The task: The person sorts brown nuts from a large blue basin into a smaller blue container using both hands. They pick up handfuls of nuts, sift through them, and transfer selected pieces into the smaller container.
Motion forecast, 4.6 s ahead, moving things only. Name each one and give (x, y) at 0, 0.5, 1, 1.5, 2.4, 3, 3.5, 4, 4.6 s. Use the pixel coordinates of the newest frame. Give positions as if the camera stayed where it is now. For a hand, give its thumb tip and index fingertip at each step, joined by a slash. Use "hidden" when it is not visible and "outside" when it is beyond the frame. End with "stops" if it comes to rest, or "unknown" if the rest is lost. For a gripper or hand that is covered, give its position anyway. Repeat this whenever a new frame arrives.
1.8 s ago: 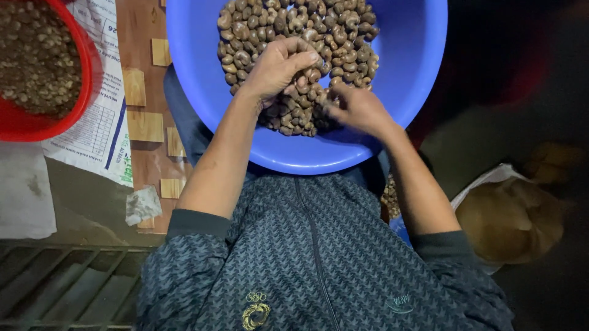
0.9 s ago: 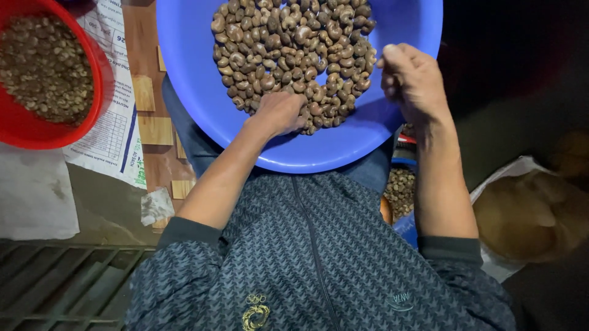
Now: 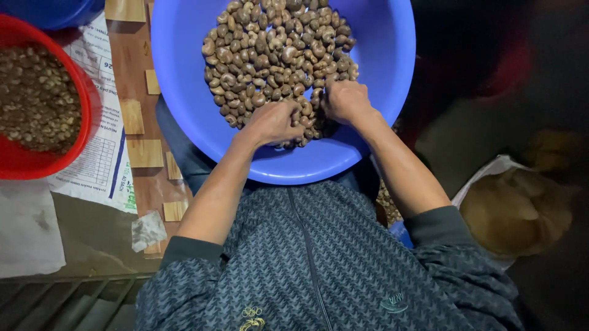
handful of brown nuts: hidden hidden (294, 93) (365, 98) (405, 205) hidden hidden hidden hidden
left hand: (301, 128)/(289, 125) (301, 118)/(294, 114) (309, 99)/(299, 93) (325, 73)/(326, 63) (339, 96)/(352, 90) (298, 120)/(306, 112) (276, 123)/(281, 111) (301, 101)/(302, 93) (295, 82)/(299, 74)
right hand: (330, 99)/(335, 95) (333, 92)/(333, 90) (303, 70)/(283, 90) (374, 74)/(357, 83) (400, 205)/(400, 201) (418, 118)/(417, 108) (327, 97)/(328, 89) (356, 69)/(356, 68) (320, 120)/(320, 113)

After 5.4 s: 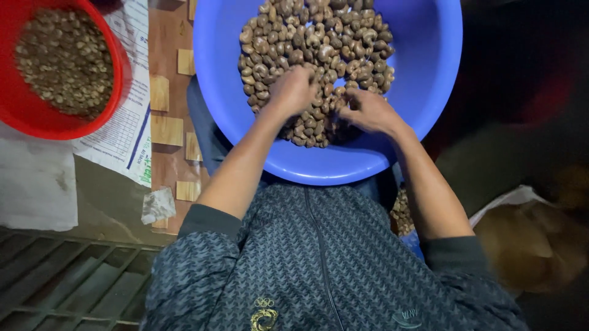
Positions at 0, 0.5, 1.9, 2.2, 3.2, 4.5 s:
left hand: (315, 90)/(310, 90) (316, 88)/(314, 95) (299, 72)/(299, 74) (296, 80)/(292, 88) (287, 77)/(293, 81) (350, 111)/(347, 110)
right hand: (342, 109)/(349, 106) (370, 54)/(360, 82) (362, 97)/(367, 90) (340, 109)/(336, 97) (371, 85)/(374, 83) (444, 60)/(441, 53)

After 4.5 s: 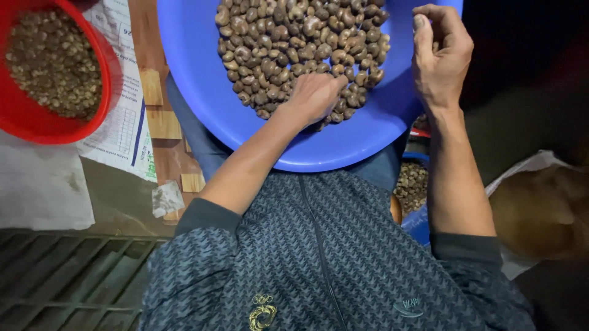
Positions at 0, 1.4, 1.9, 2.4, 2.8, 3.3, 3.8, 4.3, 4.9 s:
left hand: (333, 91)/(330, 90) (367, 44)/(357, 66) (380, 59)/(375, 61) (313, 38)/(332, 40) (280, 62)/(290, 65) (286, 89)/(287, 89) (303, 103)/(313, 88) (305, 111)/(315, 111) (302, 96)/(325, 82)
right hand: (418, 20)/(414, 14) (452, 28)/(451, 20) (447, 28)/(445, 18) (426, 26)/(425, 16) (406, 38)/(408, 42) (346, 85)/(348, 61) (380, 40)/(388, 30) (353, 86)/(364, 85) (345, 77)/(343, 61)

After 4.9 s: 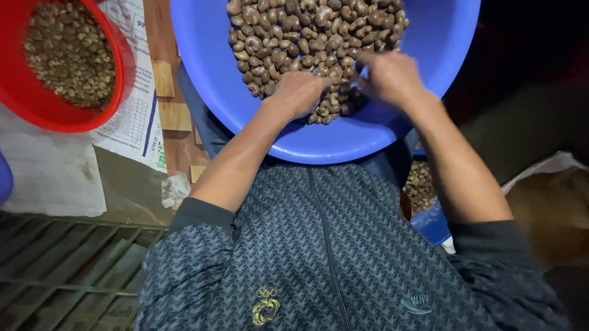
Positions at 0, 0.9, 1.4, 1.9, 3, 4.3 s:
left hand: (315, 91)/(338, 78) (317, 107)/(315, 109) (319, 108)/(315, 110) (297, 71)/(301, 73) (332, 88)/(333, 88) (301, 74)/(297, 72)
right hand: (359, 72)/(358, 57) (351, 78)/(357, 73) (348, 6)/(346, 22) (362, 39)/(363, 21) outside (372, 75)/(377, 77)

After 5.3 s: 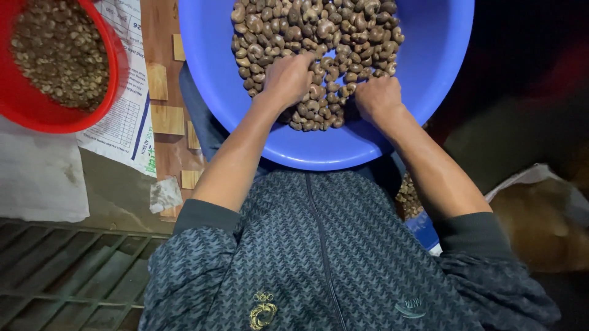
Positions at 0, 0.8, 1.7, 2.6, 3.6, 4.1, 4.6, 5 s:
handful of brown nuts: hidden hidden (311, 89) (448, 135) (424, 189) hidden hidden hidden
left hand: (302, 77)/(314, 55) (317, 88)/(311, 88) (285, 40)/(298, 39) (313, 68)/(314, 53) (305, 68)/(320, 55) (300, 93)/(303, 83) (297, 90)/(311, 97) (320, 111)/(317, 114)
right hand: (368, 96)/(373, 101) (354, 48)/(357, 70) (321, 93)/(312, 85) (471, 120)/(446, 120) (417, 194)/(431, 187) (404, 97)/(406, 80) (349, 101)/(357, 93) (348, 99)/(351, 96)

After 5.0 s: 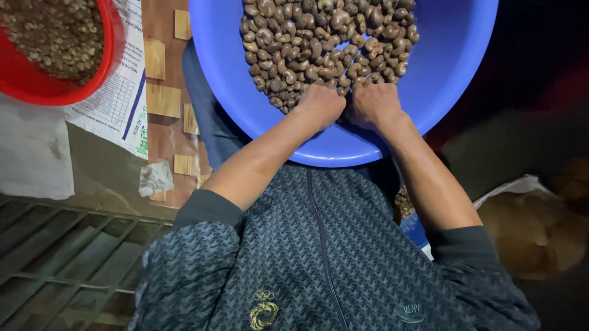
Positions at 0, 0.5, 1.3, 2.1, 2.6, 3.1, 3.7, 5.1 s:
handful of brown nuts: hidden hidden hidden (303, 68) (322, 70) (346, 74) (373, 68) hidden
left hand: (330, 109)/(327, 112) (322, 77)/(325, 68) (283, 99)/(286, 100) (300, 81)/(306, 75) (299, 81)/(302, 73) (325, 87)/(322, 84) (296, 88)/(293, 88) (292, 81)/(290, 91)
right hand: (359, 100)/(363, 97) (359, 102)/(363, 108) (327, 119)/(324, 106) (318, 109)/(328, 88) (324, 88)/(328, 90) (324, 60)/(320, 61) (387, 29)/(372, 62) (317, 97)/(318, 91)

